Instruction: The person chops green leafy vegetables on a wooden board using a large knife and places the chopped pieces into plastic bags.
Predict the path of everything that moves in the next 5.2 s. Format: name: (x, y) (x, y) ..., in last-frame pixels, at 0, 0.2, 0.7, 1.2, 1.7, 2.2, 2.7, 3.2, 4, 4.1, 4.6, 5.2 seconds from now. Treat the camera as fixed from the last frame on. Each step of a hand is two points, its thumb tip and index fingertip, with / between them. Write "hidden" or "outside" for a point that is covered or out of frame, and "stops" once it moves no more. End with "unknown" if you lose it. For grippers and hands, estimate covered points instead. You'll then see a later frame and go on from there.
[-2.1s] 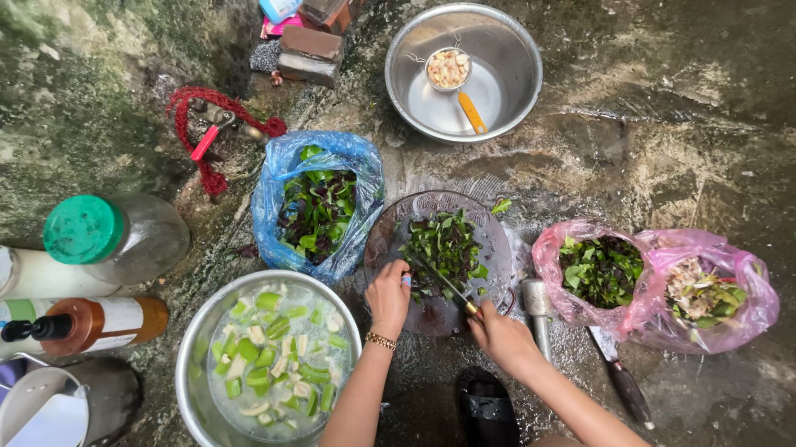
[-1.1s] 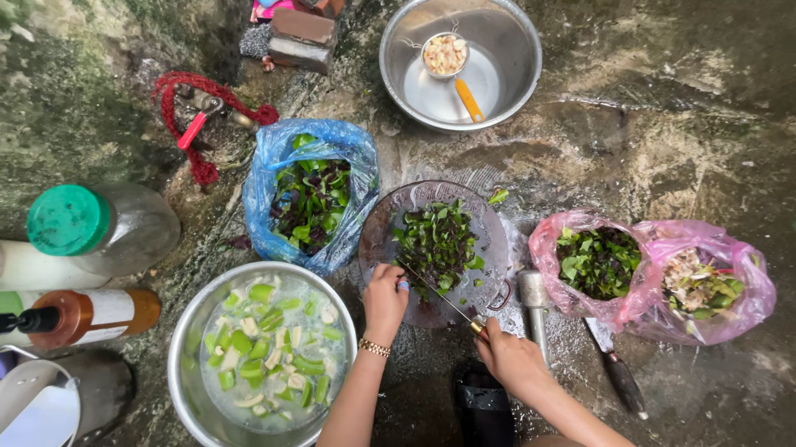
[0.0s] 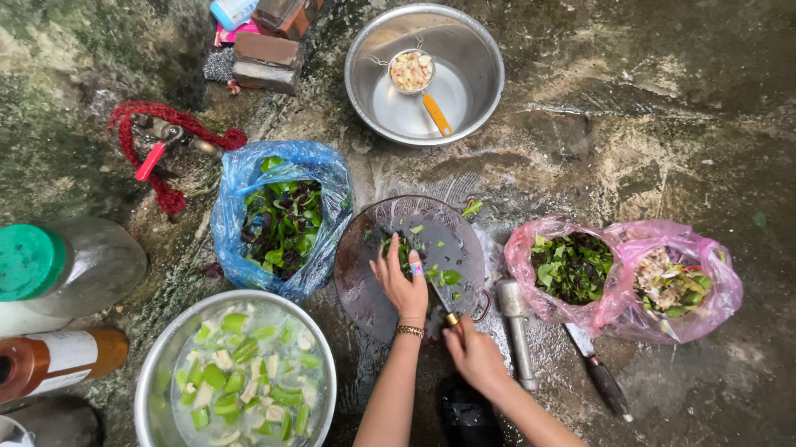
large knife with reddish wooden handle: (442, 302) (438, 312) (580, 333) (620, 296) (632, 313) (619, 306) (600, 319) (461, 307) (445, 303) stops
pile of chopped greens: (405, 255) (404, 258) (572, 252) (573, 236) (588, 249) (591, 251) hidden hidden hidden hidden hidden hidden
bunch of green and purple leaves: (282, 223) (282, 223) (282, 223) (282, 223) (282, 223) (282, 223) (282, 223) (282, 223) (279, 223) (274, 220) (274, 209) (246, 191)
left hand: (414, 253)/(396, 235) (410, 254)/(397, 241) (576, 253)/(569, 243) (596, 227)/(586, 216) (613, 245)/(597, 218) (494, 222)/(501, 207) (396, 234)/(402, 228) (318, 252)/(311, 225) (259, 234)/(243, 217) (251, 209)/(229, 198) (323, 193)/(290, 180) (254, 207)/(227, 187)
right hand: (448, 334)/(459, 331) (440, 345)/(452, 342) (568, 365)/(578, 371) (613, 319)/(613, 322) (625, 349)/(634, 360) (614, 356)/(620, 358) (589, 362)/(588, 370) (476, 358)/(487, 349) (460, 348)/(471, 327) (456, 348)/(464, 325) stops

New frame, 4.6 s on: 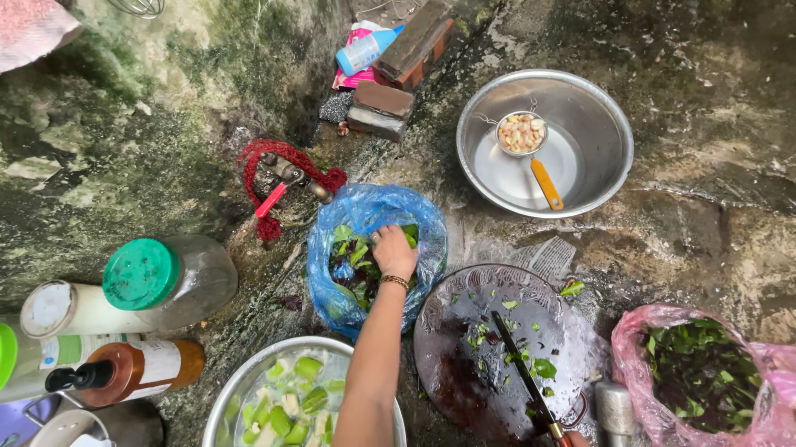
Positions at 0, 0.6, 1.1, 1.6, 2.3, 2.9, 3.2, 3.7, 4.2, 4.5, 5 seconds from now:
large knife with reddish wooden handle: (530, 384) (527, 384) (528, 387) (538, 390) (505, 406) (557, 417) (553, 420) (520, 374) (521, 446) (571, 407) (548, 399)
bunch of green and purple leaves: (371, 255) (355, 237) (375, 266) (363, 243) (438, 295) (511, 344) (511, 342) (509, 347) (468, 319) (482, 315) (520, 358)
left hand: (420, 245)/(391, 228) (359, 253)/(338, 231) (398, 292)/(385, 270) (379, 260)/(341, 229) (448, 314)/(440, 295) (498, 373)/(476, 336) (497, 373)/(477, 338) (489, 372)/(476, 335) (476, 333)/(445, 281) (492, 326)/(475, 284) (536, 405)/(524, 354)
right hand: (540, 436)/(550, 412) (540, 438)/(551, 418) (541, 445)/(555, 422) outside/(568, 438) outside outside outside (536, 426)/(550, 420) outside outside outside

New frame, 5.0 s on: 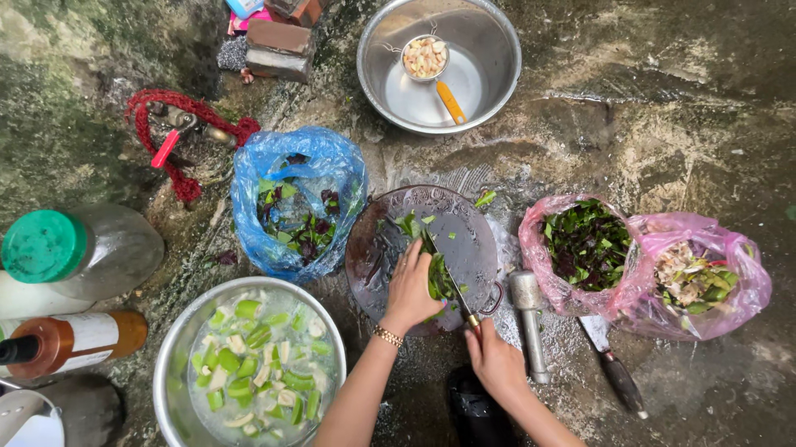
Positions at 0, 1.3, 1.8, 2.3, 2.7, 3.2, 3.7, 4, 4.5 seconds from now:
large knife with reddish wooden handle: (459, 296) (452, 298) (435, 279) (448, 299) (449, 297) (441, 278) (433, 285) (447, 305) (434, 286)
bunch of green and purple leaves: (429, 263) (421, 262) (417, 268) (418, 262) (415, 261) (421, 259) (417, 257) stops
left hand: (445, 301)/(431, 259) (424, 281)/(407, 255) (413, 271)/(413, 264) (410, 271)/(408, 266) (404, 283)/(405, 271) (405, 279)/(403, 268) (401, 282)/(402, 271) (397, 288)/(395, 274) (422, 298)/(402, 282)
right hand: (470, 335)/(483, 334) (476, 342)/(491, 336) (461, 318)/(475, 311) (474, 338)/(488, 331) (473, 332)/(485, 324) (460, 317)/(472, 309) (455, 312)/(467, 300) (480, 342)/(492, 330) (455, 319)/(465, 303)

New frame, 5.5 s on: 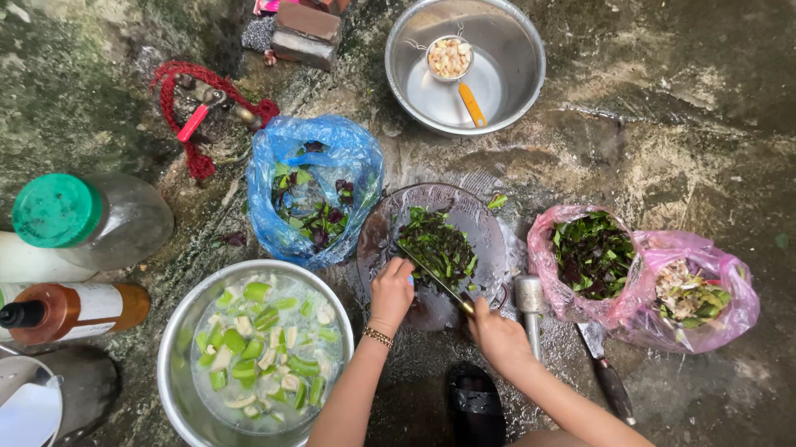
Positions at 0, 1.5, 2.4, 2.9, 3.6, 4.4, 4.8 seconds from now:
large knife with reddish wooden handle: (448, 291) (445, 305) (446, 299) (454, 295) (469, 298) (482, 279) (456, 269)
bunch of green and purple leaves: (437, 248) (438, 248) (441, 244) (441, 244) (452, 242) (419, 244) (458, 248)
left hand: (406, 279)/(411, 267) (400, 284)/(400, 276) (394, 287)/(392, 278) (413, 276)/(407, 264) (475, 244)/(456, 223) (407, 232)/(398, 225) (445, 229)/(454, 222)
right hand: (472, 321)/(484, 308) (472, 339)/(483, 327) (472, 338)/(483, 327) (478, 337)/(490, 329) (473, 327)/(482, 327) (491, 311)/(502, 310) (555, 288)/(568, 277)

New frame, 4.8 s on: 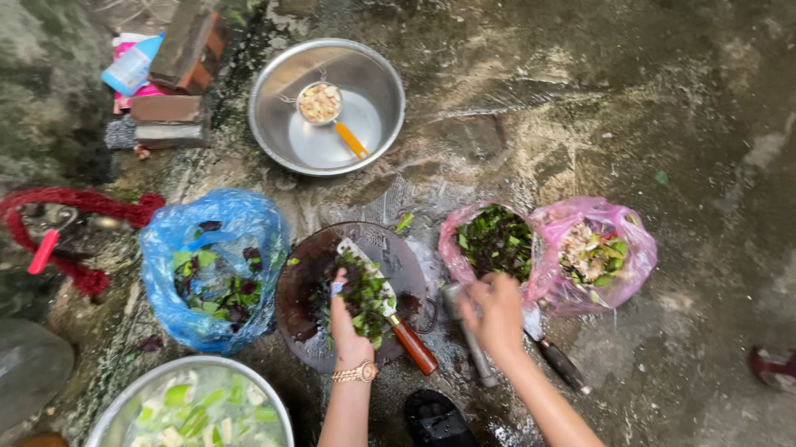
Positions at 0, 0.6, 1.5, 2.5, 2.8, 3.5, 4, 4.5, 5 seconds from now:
bunch of green and purple leaves: (361, 293) (536, 253) (516, 236) hidden hidden hidden hidden hidden hidden
small handful of loose leaves: (218, 286) (218, 286) (218, 286) (218, 286) (218, 286) (199, 294) (200, 308) (200, 296) (179, 316)
blue plastic bag: (213, 269) (213, 269) (213, 269) (204, 279) (182, 264) (156, 278) stops
left hand: (338, 281)/(349, 269) (549, 246)/(545, 234) (511, 244)/(519, 234) (173, 319)/(151, 303) (137, 322)/(106, 293) (114, 357)/(42, 324) stops
right hand: (458, 302)/(466, 287) (581, 263)/(589, 250) (570, 273)/(567, 265) (355, 326)/(350, 322) (218, 267)/(200, 266) (179, 271)/(175, 252) (143, 297)/(121, 279) (178, 268)/(171, 265) (152, 317)/(120, 318)

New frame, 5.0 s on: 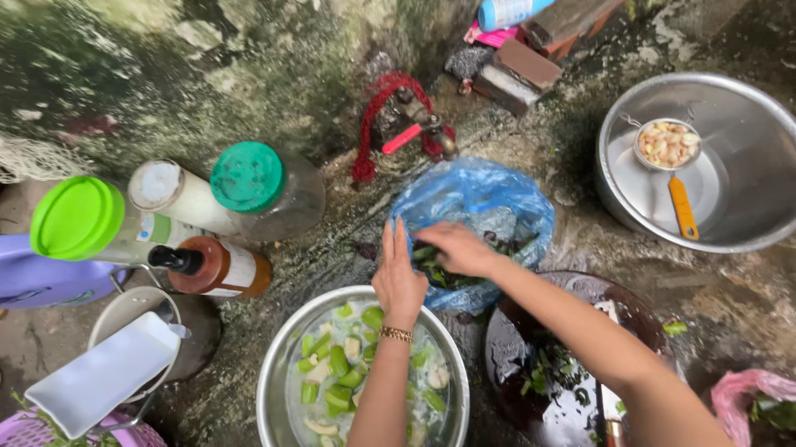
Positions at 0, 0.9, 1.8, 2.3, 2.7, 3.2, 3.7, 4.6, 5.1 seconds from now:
small handful of loose leaves: (442, 264) (480, 271) (516, 225) (498, 246) (484, 263) (478, 240) (497, 258) (461, 244) (478, 261)
blue plastic bag: (470, 232) (484, 247) (490, 257) (485, 254) (490, 255) (487, 256) (490, 259) (504, 269) (515, 274)
left hand: (411, 277)/(397, 219) (472, 334)/(481, 338) (481, 347)/(479, 354) (482, 335)/(480, 315) (481, 334)/(481, 341) (478, 337)/(479, 345) (474, 307)/(475, 303) (451, 264)/(456, 260) (431, 267)/(430, 257)
right hand: (443, 259)/(421, 241) (524, 276)/(501, 252) (522, 240)/(518, 217) (511, 262)/(503, 239) (495, 275)/(487, 254) (484, 255)/(474, 236) (505, 269)/(497, 251) (477, 248)/(465, 236) (496, 275)/(492, 251)

